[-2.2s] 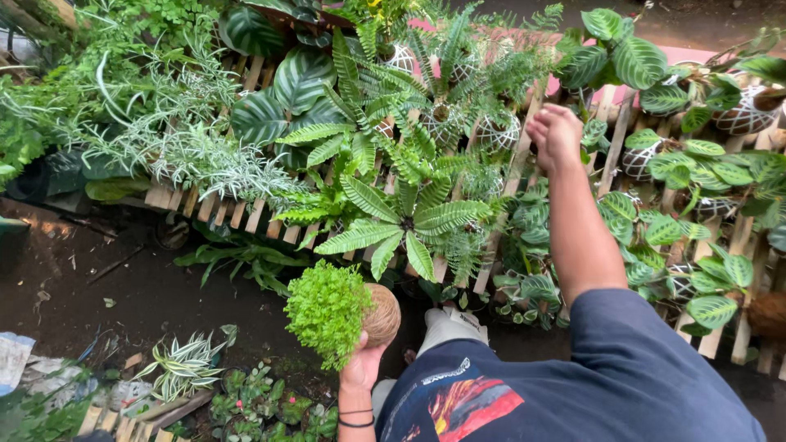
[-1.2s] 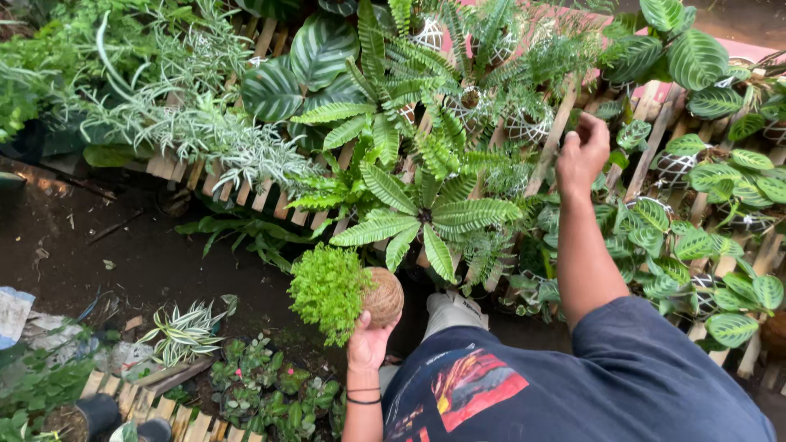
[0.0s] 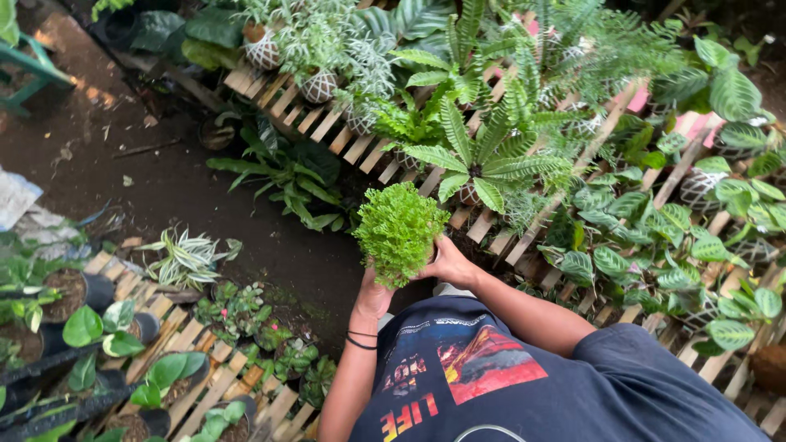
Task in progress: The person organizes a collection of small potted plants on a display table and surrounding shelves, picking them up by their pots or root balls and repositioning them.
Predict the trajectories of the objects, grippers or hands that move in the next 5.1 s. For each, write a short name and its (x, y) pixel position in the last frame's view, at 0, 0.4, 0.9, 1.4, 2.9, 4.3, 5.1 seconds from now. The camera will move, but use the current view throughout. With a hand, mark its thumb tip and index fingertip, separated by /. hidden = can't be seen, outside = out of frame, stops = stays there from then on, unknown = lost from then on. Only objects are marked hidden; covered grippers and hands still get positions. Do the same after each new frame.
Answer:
bushy bright green plant in a brown fiber ball: (400, 236) (368, 228) (229, 250) (148, 221) outside outside outside
left hand: (390, 269)/(393, 243) (363, 284)/(348, 248) (246, 277)/(239, 256) (163, 249)/(171, 228) outside outside outside
right hand: (410, 276)/(406, 230) (384, 272)/(377, 229) (261, 271)/(264, 233) (182, 223)/(190, 205) outside outside outside

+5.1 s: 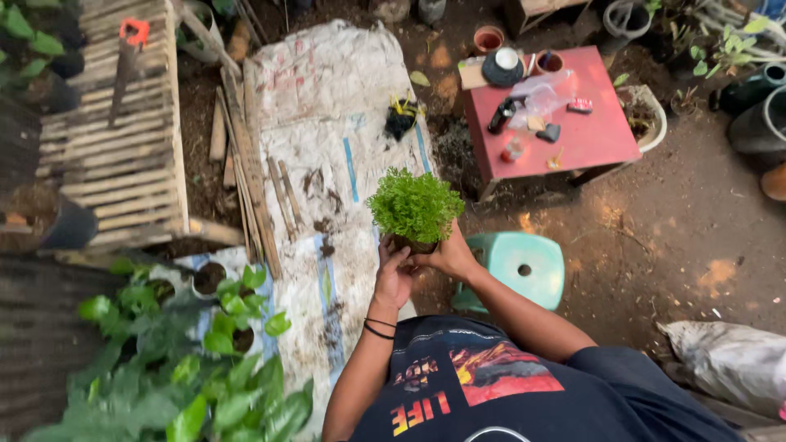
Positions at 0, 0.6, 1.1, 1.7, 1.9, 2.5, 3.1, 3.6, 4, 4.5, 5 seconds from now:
bushy bright green plant in a brown fiber ball: (415, 211) (359, 39) outside outside outside outside outside outside outside stops
left hand: (405, 251)/(393, 231) (353, 98)/(349, 89) outside outside outside outside outside outside outside outside outside
right hand: (412, 259)/(425, 210) (349, 93)/(366, 61) outside outside outside outside outside outside outside outside outside

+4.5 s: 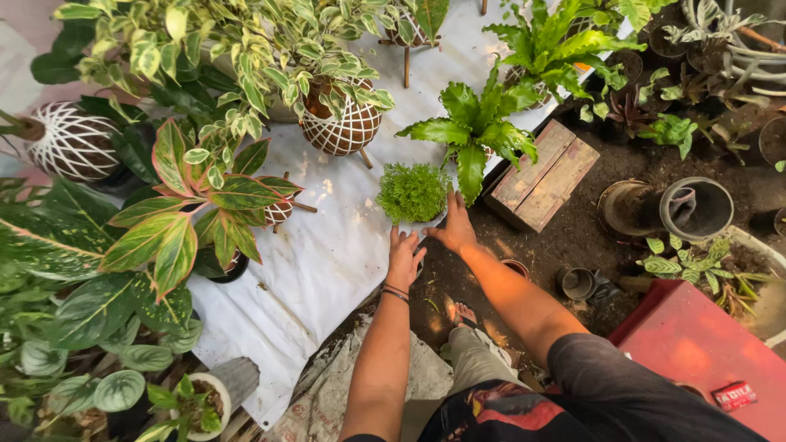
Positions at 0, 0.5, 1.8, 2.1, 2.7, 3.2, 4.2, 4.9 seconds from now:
left hand: (415, 232)/(398, 222) (449, 312)/(454, 299) outside outside outside outside outside outside
right hand: (424, 232)/(450, 188) (441, 322)/(447, 291) outside outside outside outside outside outside

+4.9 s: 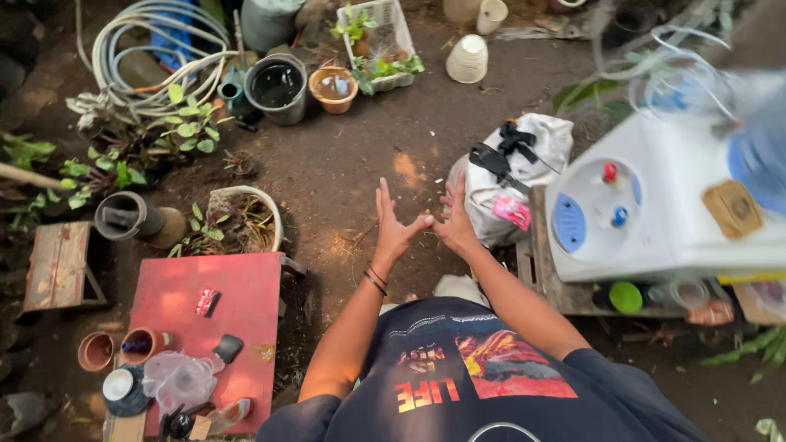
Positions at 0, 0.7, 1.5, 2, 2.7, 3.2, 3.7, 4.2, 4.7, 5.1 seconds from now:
left hand: (431, 219)/(380, 179) (404, 28)/(360, 9) outside outside outside outside outside outside outside outside
right hand: (426, 219)/(466, 174) (401, 44)/(440, 6) outside outside outside outside outside outside outside outside

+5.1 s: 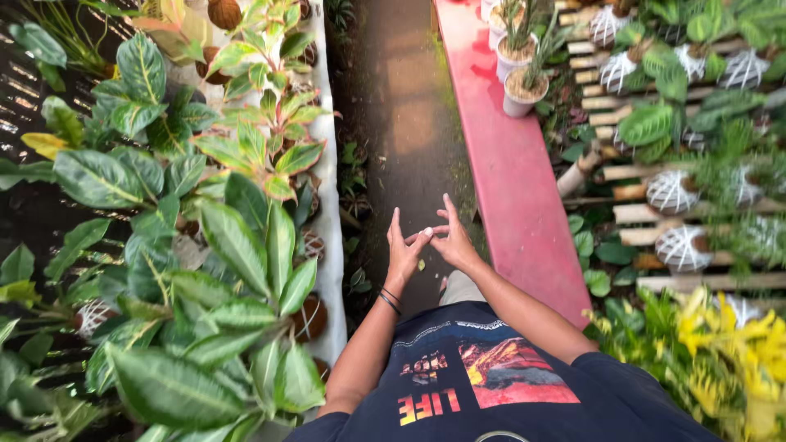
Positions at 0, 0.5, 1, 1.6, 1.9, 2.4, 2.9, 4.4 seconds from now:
left hand: (429, 230)/(395, 207) (458, 150)/(433, 130) (503, 148)/(503, 117) (516, 171)/(523, 145) (518, 180)/(524, 153) (534, 211)/(540, 185) (591, 251)/(593, 220) (581, 246)/(600, 225)
right hand: (427, 233)/(450, 194) (454, 163)/(487, 135) (493, 161)/(543, 161) (507, 177)/(561, 186) (509, 182)/(565, 189) (529, 212)/(585, 219) (576, 251)/(636, 263) (569, 246)/(619, 276)

